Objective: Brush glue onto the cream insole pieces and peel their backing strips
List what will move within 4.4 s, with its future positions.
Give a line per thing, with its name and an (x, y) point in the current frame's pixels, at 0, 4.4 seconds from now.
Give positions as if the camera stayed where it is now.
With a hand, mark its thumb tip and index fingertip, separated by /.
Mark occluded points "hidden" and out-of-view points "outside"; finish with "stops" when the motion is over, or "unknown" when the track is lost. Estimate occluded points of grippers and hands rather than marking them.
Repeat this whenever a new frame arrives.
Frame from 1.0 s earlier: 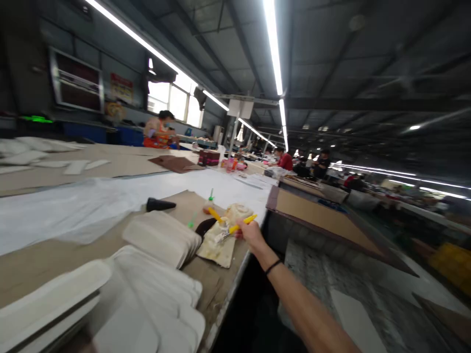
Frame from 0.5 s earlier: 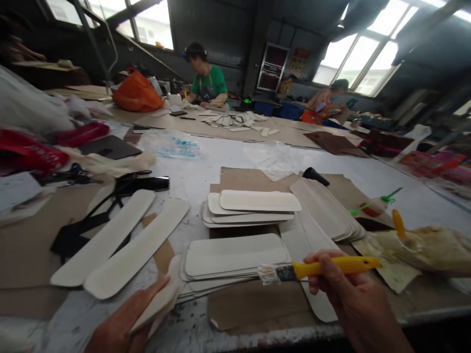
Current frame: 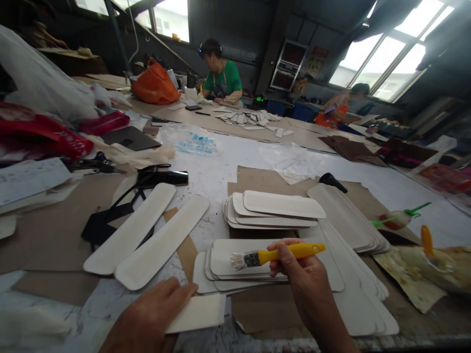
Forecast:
yellow-handled glue brush: (278, 255) (283, 315)
right hand: (278, 244)/(275, 246) (261, 315)/(266, 330)

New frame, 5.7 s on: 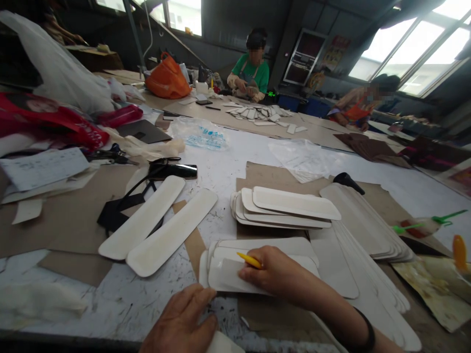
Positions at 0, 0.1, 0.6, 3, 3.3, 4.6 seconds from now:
yellow-handled glue brush: (253, 262) (246, 257) (238, 257) (353, 314) (364, 308) (375, 244)
bundle of thin white strips: (223, 344) (221, 336) (220, 321) (215, 305) (176, 276) hidden
cream insole piece: (261, 272) (261, 272) (261, 272) (259, 271) (271, 271) (290, 204)
thin white backing strip: (272, 282) (268, 277) (263, 272) (264, 272) (272, 272) hidden
left hand: (203, 316)/(213, 316) (203, 309)/(211, 313) (207, 295)/(213, 296) (199, 291)/(214, 279) (197, 253)/(196, 259) unknown
right hand: (244, 272)/(259, 279) (238, 269)/(250, 274) (233, 267)/(239, 270) (320, 269)/(333, 286) (336, 275)/(343, 293) (360, 210)/(346, 227)

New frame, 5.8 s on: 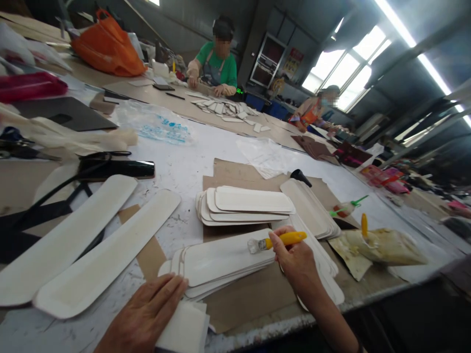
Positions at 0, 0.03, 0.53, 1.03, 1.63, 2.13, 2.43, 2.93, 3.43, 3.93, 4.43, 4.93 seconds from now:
yellow-handled glue brush: (276, 241) (278, 241) (281, 250) (267, 251) (317, 245) (286, 239) (283, 245) (279, 235) (314, 278) (237, 304) (241, 301) (250, 299)
bundle of thin white strips: (184, 328) (184, 327) (186, 328) (183, 330) (187, 319) (180, 322) (174, 346) outside outside (196, 339) (194, 341) (186, 327)
cream insole piece: (228, 258) (228, 258) (228, 258) (228, 258) (228, 258) (228, 258) (234, 254) (229, 251) (238, 266) stops
left hand: (165, 309)/(188, 285) (165, 310)/(188, 285) (167, 307)/(188, 284) (167, 308)/(188, 284) (154, 307)/(186, 288) (150, 306)/(183, 288) (158, 312)/(189, 290) (152, 311)/(185, 289) (162, 303)/(178, 277) (237, 339)/(225, 346) (225, 331)/outside (226, 323)/(214, 295)
right hand: (271, 232)/(273, 239) (273, 231)/(275, 239) (266, 241)/(268, 248) (259, 242)/(262, 250) (310, 235)/(309, 242) (288, 244)/(285, 250) (281, 248)/(280, 252) (276, 241)/(278, 244) (294, 274)/(292, 280) (212, 317)/(222, 326) (215, 312)/(224, 323) (222, 311)/(232, 319)

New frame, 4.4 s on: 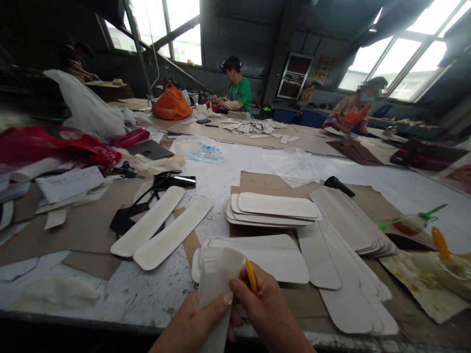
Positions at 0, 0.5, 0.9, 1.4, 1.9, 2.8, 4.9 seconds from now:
yellow-handled glue brush: (252, 277) (258, 277) (259, 284) (273, 296) (248, 248) (233, 242) (331, 283)
bundle of thin white strips: (215, 294) (210, 284) (208, 289) (227, 306) (222, 316) (221, 296) (208, 284)
thin white backing strip: (227, 279) (229, 281) (229, 294) (255, 294) (251, 270) (249, 265) (257, 257)
left hand: (236, 291)/(235, 323) (236, 283)/(232, 274) (231, 284)/(234, 288) (240, 311)/(235, 298) (202, 293)/(215, 289) (205, 274)/(214, 278) (200, 272)/(212, 262)
right hand: (230, 279)/(237, 291) (235, 278)/(244, 290) (238, 279)/(240, 294) (254, 280)/(250, 291) (239, 260)/(252, 264) (230, 254)/(239, 255) (304, 254)/(317, 271)

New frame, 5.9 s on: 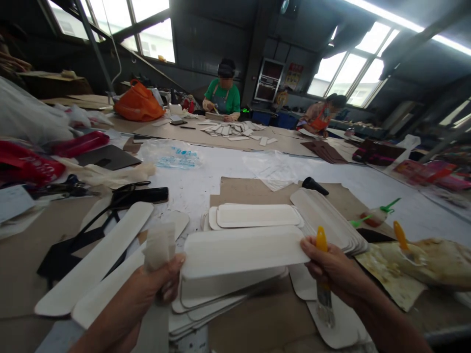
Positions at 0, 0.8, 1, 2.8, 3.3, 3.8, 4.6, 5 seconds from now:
yellow-handled glue brush: (323, 275) (248, 264) (214, 275) (270, 290) (288, 336) (245, 344) (257, 332) (249, 327)
bundle of thin white strips: (158, 275) outside outside hidden hidden (205, 352) (189, 348) (191, 335)
cream insole piece: (245, 251) (259, 214) stops
thin white backing strip: hidden hidden hidden hidden hidden hidden (220, 330) (216, 343)
left hand: (185, 253)/(177, 276) (166, 326)/(186, 302) (166, 328)/(185, 304) unknown
right hand: (299, 239)/(310, 254) (250, 242)/(239, 261) (207, 262)/(214, 270) (264, 285)/(259, 286) (264, 320)/(259, 340) (224, 344)/outside (224, 330)/(233, 338) (226, 327)/(222, 336)

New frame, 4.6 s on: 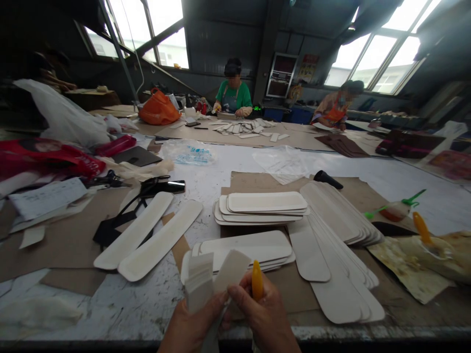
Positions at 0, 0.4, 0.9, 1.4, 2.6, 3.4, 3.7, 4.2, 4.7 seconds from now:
yellow-handled glue brush: (257, 289) (250, 285) (253, 277) (248, 278) (266, 281) (226, 238) (223, 238) (222, 241) (221, 245)
bundle of thin white strips: (202, 292) (204, 287) (199, 285) (196, 285) (177, 288) (210, 306) (211, 301) (213, 294) (214, 297)
thin white backing strip: (227, 284) (223, 294) (219, 293) (219, 291) (239, 289) (239, 256) (239, 254) (241, 258) (246, 265)
left hand: (233, 289)/(231, 295) (223, 281)/(229, 294) (218, 276)/(221, 278) (215, 277)/(221, 276) (193, 286)/(194, 293) (191, 288)/(200, 290) (192, 284)/(203, 279) (194, 273)/(203, 281) (191, 276)/(204, 279)
right hand: (230, 283)/(237, 293) (232, 281)/(229, 291) (230, 276)/(237, 289) (227, 280)/(225, 293) (247, 263)/(253, 278) (222, 253)/(233, 250) (221, 252)/(231, 248) (220, 253)/(229, 253) (218, 254)/(227, 256)

